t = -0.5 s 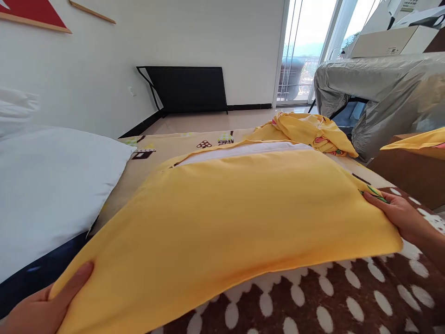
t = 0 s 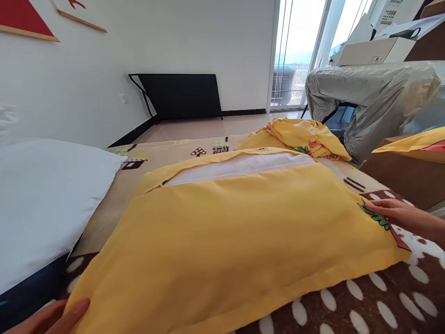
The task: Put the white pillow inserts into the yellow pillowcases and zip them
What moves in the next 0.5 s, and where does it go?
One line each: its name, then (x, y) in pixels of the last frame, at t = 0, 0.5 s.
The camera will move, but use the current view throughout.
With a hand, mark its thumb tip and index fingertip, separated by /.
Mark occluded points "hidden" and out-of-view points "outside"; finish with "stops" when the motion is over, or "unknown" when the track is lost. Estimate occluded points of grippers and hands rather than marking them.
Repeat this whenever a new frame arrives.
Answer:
right hand: (366, 212)/(373, 205) (314, 187)/(311, 196)

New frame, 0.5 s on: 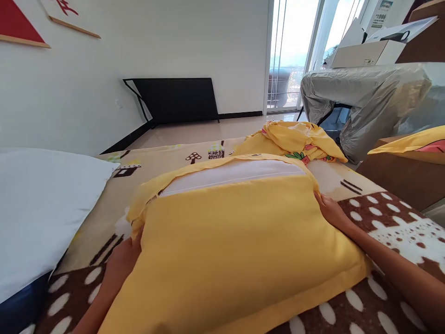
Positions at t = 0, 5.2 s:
yellow pillowcase with white pillow inside: (233, 241) (257, 233)
left hand: (150, 228)/(139, 252) (140, 223)/(141, 213)
right hand: (312, 193)/(309, 201) (359, 177)/(361, 168)

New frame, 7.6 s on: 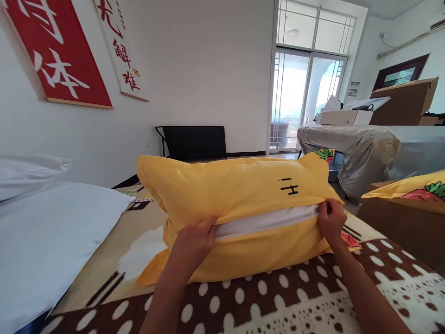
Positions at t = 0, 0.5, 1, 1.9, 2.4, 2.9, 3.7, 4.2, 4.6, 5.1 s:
yellow pillowcase with white pillow inside: (247, 213) (232, 212) (237, 211) (247, 210) (247, 212) (246, 210) (249, 210) (250, 206) stops
left hand: (212, 223)/(215, 229) (198, 243)/(197, 254) (206, 245)/(207, 253) (200, 234)/(196, 244) (199, 229)/(197, 240) (195, 227)/(197, 232) (198, 230)/(194, 241) (198, 230)/(201, 229) (198, 232)/(200, 230) (193, 230)/(194, 229)
right hand: (323, 201)/(320, 202) (256, 222)/(244, 225) (254, 236)/(252, 249) (247, 236)/(241, 228) (303, 204)/(302, 210) (233, 262)/(232, 269) (194, 244)/(191, 245) (203, 238)/(200, 247) (206, 235)/(203, 244) (222, 225)/(218, 233)

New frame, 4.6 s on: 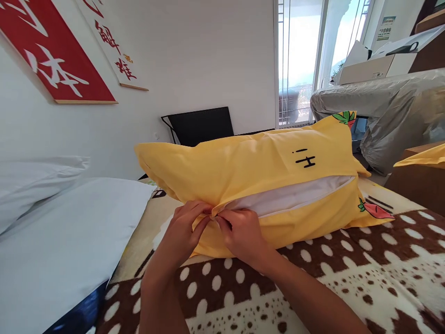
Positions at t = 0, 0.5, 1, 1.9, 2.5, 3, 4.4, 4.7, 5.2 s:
yellow pillowcase with white pillow inside: (264, 187) (263, 186) (266, 186) (260, 186) (259, 192) (259, 190) (255, 191) (253, 191) (248, 190)
left hand: (211, 216)/(214, 214) (206, 214)/(207, 214) (223, 204)/(228, 207) (233, 202)/(221, 214) (233, 202)/(224, 220) (229, 201)/(221, 219) (293, 185)/(299, 185) (289, 184)/(293, 183) (290, 180)/(291, 187)
right hand: (220, 218)/(219, 227) (235, 208)/(231, 216) (234, 208)/(231, 220) (248, 199)/(245, 206) (287, 207)/(284, 213) (308, 193)/(302, 198) (302, 188)/(296, 189) (305, 185)/(301, 190) (328, 177)/(324, 180)

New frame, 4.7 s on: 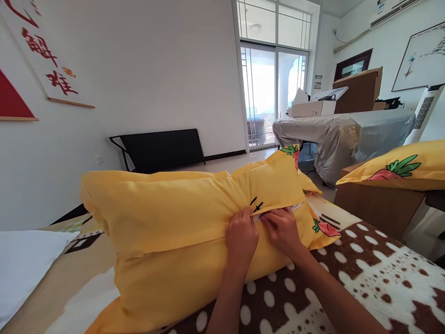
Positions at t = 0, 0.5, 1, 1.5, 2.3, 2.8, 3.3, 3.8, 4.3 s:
yellow pillowcase with white pillow inside: (209, 232) (201, 233) (202, 233) (200, 236) stops
right hand: (264, 217)/(261, 223) (284, 206)/(281, 210) (297, 205)/(294, 208) (295, 206)/(292, 211) (302, 202)/(303, 209) (305, 204)/(307, 209) stops

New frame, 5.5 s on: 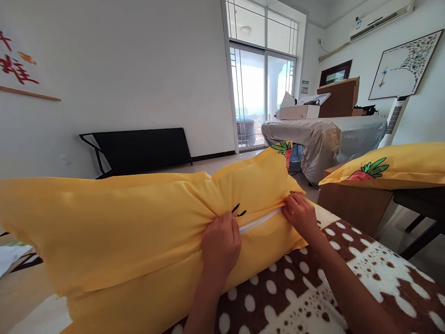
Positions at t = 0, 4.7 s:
yellow pillowcase with white pillow inside: (177, 246) outside
right hand: (289, 204)/(285, 205) (302, 176)/(301, 176)

